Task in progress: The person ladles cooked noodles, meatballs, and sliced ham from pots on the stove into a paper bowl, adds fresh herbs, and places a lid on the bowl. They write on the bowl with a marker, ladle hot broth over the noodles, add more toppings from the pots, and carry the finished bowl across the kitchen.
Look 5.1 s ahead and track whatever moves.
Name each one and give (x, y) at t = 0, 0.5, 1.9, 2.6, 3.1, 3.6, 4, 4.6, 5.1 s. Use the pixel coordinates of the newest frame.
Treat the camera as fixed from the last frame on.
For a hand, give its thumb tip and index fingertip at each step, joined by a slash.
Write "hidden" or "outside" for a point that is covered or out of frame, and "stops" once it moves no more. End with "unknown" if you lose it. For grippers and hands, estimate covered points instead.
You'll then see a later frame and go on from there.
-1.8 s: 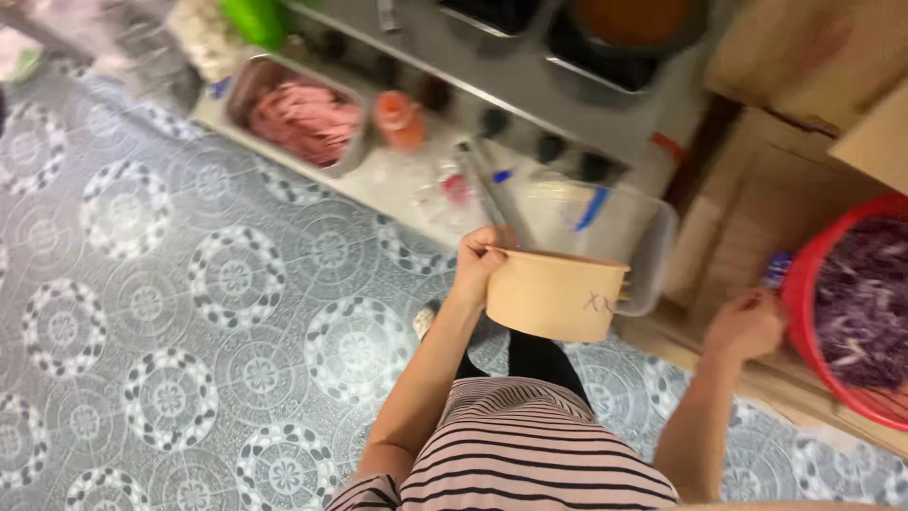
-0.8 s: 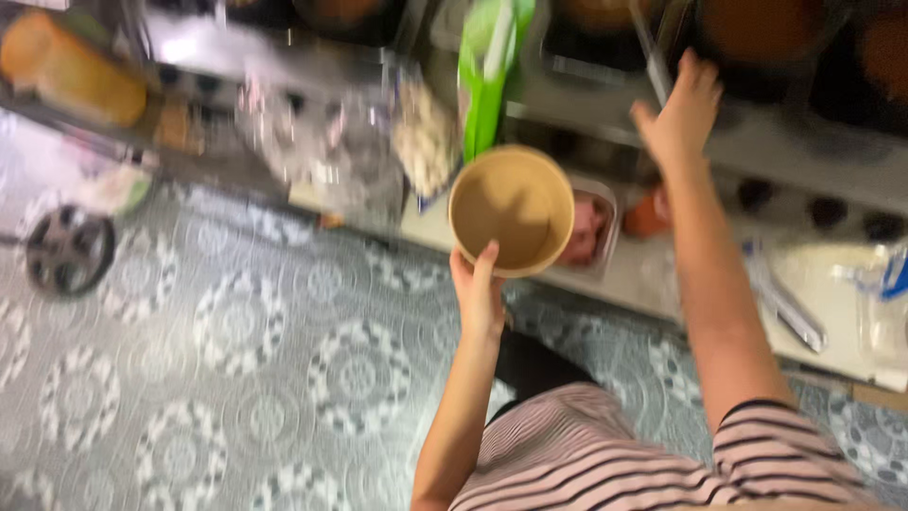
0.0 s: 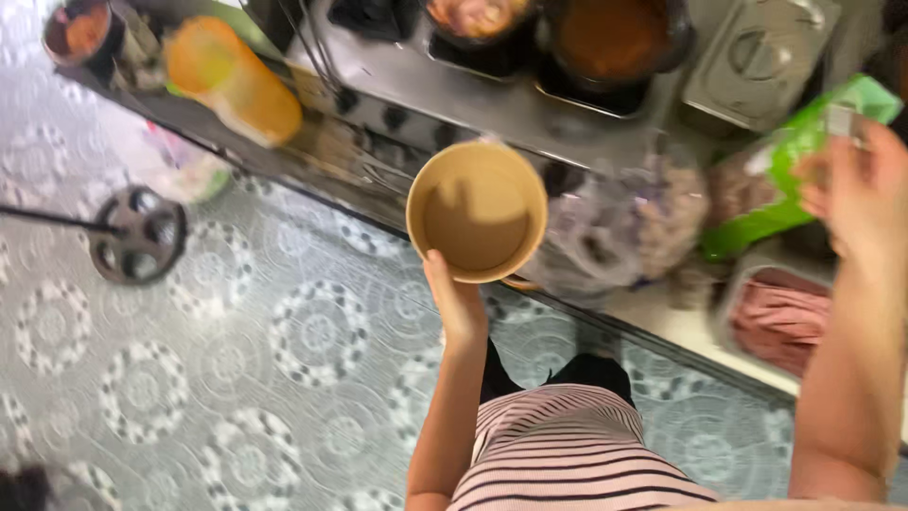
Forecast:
brown paper bowl: (477, 210) (401, 179) (394, 70) (401, 69) (402, 68) (404, 67) (406, 76) (403, 81) (405, 67)
metal wire skimmer ladle: (840, 121) outside (527, 65) (509, 69) (501, 75) (505, 84) (499, 74) (508, 68) (507, 44)
left hand: (433, 254)/(432, 226) (364, 203)/(374, 204) (376, 80)/(360, 93) (379, 77)/(361, 89) (384, 75)/(364, 88) (383, 72)/(364, 85) (381, 82)/(365, 92) (368, 89)/(366, 103) (378, 74)/(366, 89)
right hand: (837, 142)/(828, 135) (582, 46)/(592, 35) (550, 132)/(546, 154) (527, 137)/(527, 157) (519, 140)/(516, 158) (529, 146)/(517, 158) (514, 137)/(506, 146) (539, 136)/(523, 142) (544, 120)/(527, 127)

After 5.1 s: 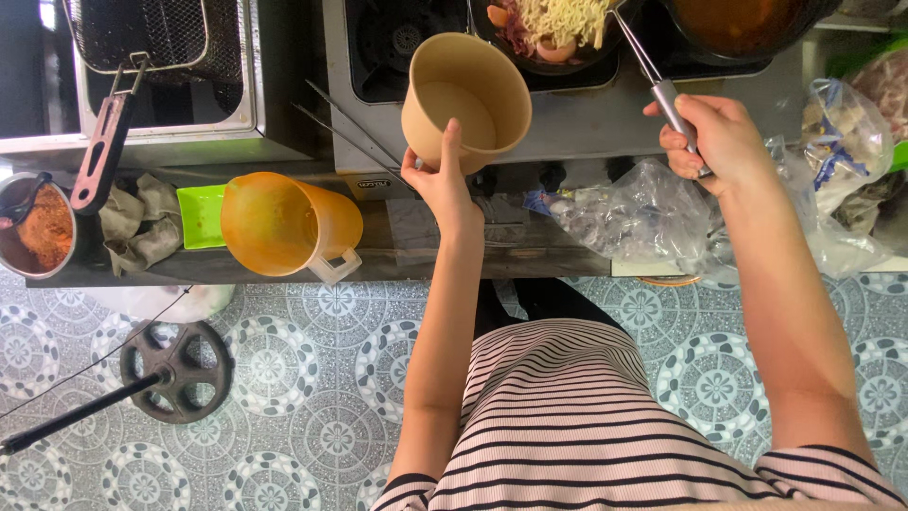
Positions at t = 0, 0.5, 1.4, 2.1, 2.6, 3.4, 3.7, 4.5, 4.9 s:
brown paper bowl: (467, 99) (468, 81) (465, 39) (473, 20) (498, 10) outside outside outside outside
metal wire skimmer ladle: (627, 34) (656, 17) outside hidden hidden (641, 48) (662, 42) outside outside
left hand: (453, 125)/(417, 139) (457, 105)/(415, 120) (459, 49)/(409, 73) (472, 14)/(414, 48) outside/(440, 38) outside/(493, 15) (526, 4)/(520, 24) (507, 34)/(515, 41) (513, 41)/(500, 45)
right hand: (679, 101)/(652, 115) (713, 83)/(678, 102) (839, 2)/(772, 30) (885, 130)/(826, 77) (739, 249)/(735, 243) (709, 142)/(706, 155) (714, 149)/(728, 134) (736, 107)/(745, 81) (696, 130)/(682, 119)

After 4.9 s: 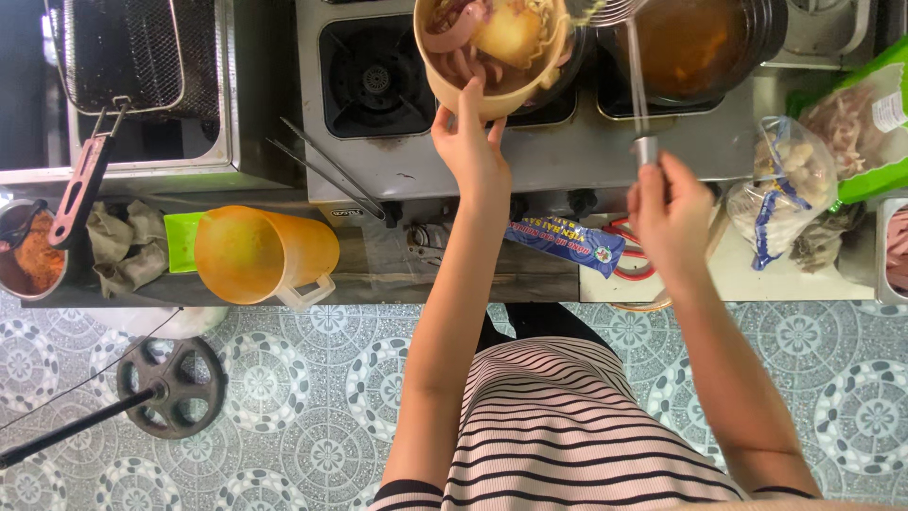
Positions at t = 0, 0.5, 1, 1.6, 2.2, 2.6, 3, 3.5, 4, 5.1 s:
brown paper bowl: (492, 43) (500, 54) (473, 67) (405, 74) (405, 114) (417, 126) (419, 137) (425, 137) (425, 139) (476, 78)
metal wire skimmer ladle: (634, 50) (582, 93) (700, 33) (586, 48) (564, 5) (612, 28) (557, 99) (541, 111) (556, 106) (601, 62)
left hand: (471, 86)/(463, 87) (481, 95)/(469, 98) (453, 115)/(458, 114) (389, 130)/(394, 123) (391, 168)/(392, 162) (399, 180)/(398, 173) (400, 187)/(401, 179) (403, 184)/(406, 179) (402, 183)/(406, 181) (457, 102)/(430, 121)
right hand: (644, 169)/(633, 158) (624, 193)/(630, 162) (699, 130)/(689, 109) (623, 108)/(636, 86) (636, 49)/(658, 28) (683, 60)/(690, 59) (595, 148)/(597, 167) (576, 157)/(566, 178) (601, 155)/(582, 172) (689, 135)/(655, 157)

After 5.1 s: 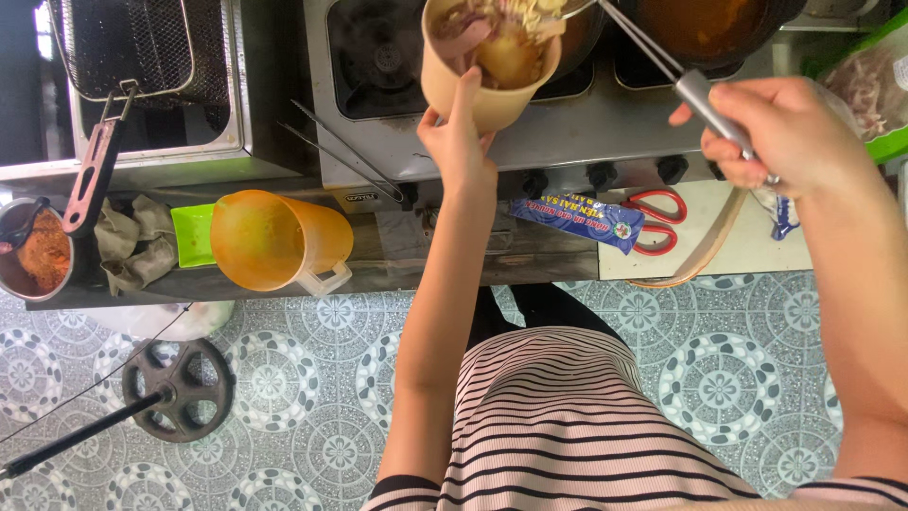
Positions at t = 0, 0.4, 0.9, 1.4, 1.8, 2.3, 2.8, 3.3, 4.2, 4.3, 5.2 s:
brown paper bowl: (491, 51) (512, 40) (519, 40) (511, 37) (506, 37) (479, 65) (458, 109) (467, 142) (478, 128) (478, 128) (477, 119)
metal wire skimmer ladle: (624, 24) (611, 65) (626, 45) (628, 35) outside outside (603, 24) (573, 56) (613, 60) (607, 75) (542, 152)
left hand: (473, 75)/(442, 99) (495, 62)/(460, 83) (492, 69)/(476, 80) (480, 86)/(479, 80) (476, 93)/(474, 86) (458, 121)/(455, 115) (443, 169)/(437, 160) (440, 201)/(450, 183) (423, 192)/(464, 169) (423, 194)/(465, 169) (475, 176)/(464, 165)
right hand: (718, 95)/(681, 121) (683, 147)/(685, 164) (689, 160)/(708, 152) (691, 146)/(703, 118) (691, 123)/(693, 107) (741, 57)/(721, 49) (645, 89)/(653, 100) (627, 98)/(606, 119) (701, 161)/(662, 170) (686, 182)/(653, 183) (584, 211)/(587, 186)

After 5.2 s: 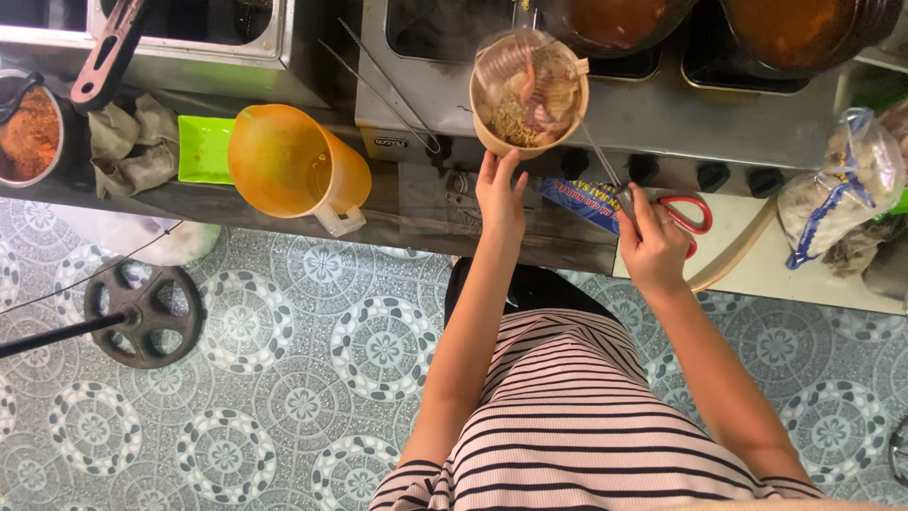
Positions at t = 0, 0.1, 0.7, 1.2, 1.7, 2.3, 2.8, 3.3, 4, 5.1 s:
brown paper bowl: (528, 94) (528, 92) (527, 93) (525, 91) (533, 85) (527, 79) (544, 73) (549, 98) stops
metal wire skimmer ladle: (593, 142) (590, 148) (602, 114) (701, 32) (670, 77) (590, 147) (676, 120) (665, 97) (704, 109) (740, 120)
left hand: (513, 154)/(501, 140) (513, 153)/(498, 139) (499, 153)/(501, 145) (513, 144)/(510, 142) (520, 146)/(517, 140) (517, 148)/(498, 140) (524, 146)/(516, 138) (484, 144)/(496, 132) (496, 145)/(506, 132) (489, 138)/(503, 128)
right hand: (621, 211)/(633, 185) (614, 212)/(625, 185) (619, 195)/(627, 170) (696, 159)/(698, 132) (682, 193)/(689, 164) (627, 244)/(641, 211) (700, 234)/(715, 208) (710, 183)/(692, 175) (747, 212)/(753, 183) (778, 232)/(768, 203)

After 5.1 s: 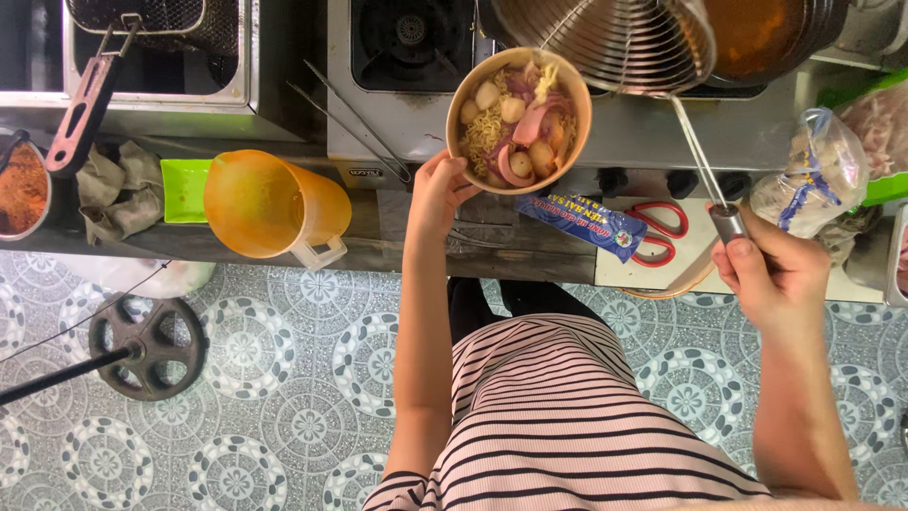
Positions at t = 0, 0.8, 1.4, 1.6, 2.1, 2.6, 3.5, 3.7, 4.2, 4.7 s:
brown paper bowl: (518, 121) (504, 87) (506, 89) (502, 94) (486, 151) (497, 176) (811, 467) outside outside outside
metal wire skimmer ladle: (688, 131) (606, 131) (761, 34) (775, 22) (586, 41) (583, 47) hidden hidden hidden hidden
left hand: (458, 160)/(472, 148) (455, 144)/(463, 136) (463, 146)/(469, 137) (462, 150)/(468, 141) (453, 204)/(455, 196) (464, 229)/(467, 217) (756, 418)/(751, 410) (882, 503)/(879, 496) outside outside
right hand: (733, 236)/(723, 208) (649, 219)/(654, 193) (745, 155)/(721, 142) (763, 126)/(742, 114) (618, 114)/(643, 84) (602, 130)/(636, 91) outside outside outside outside

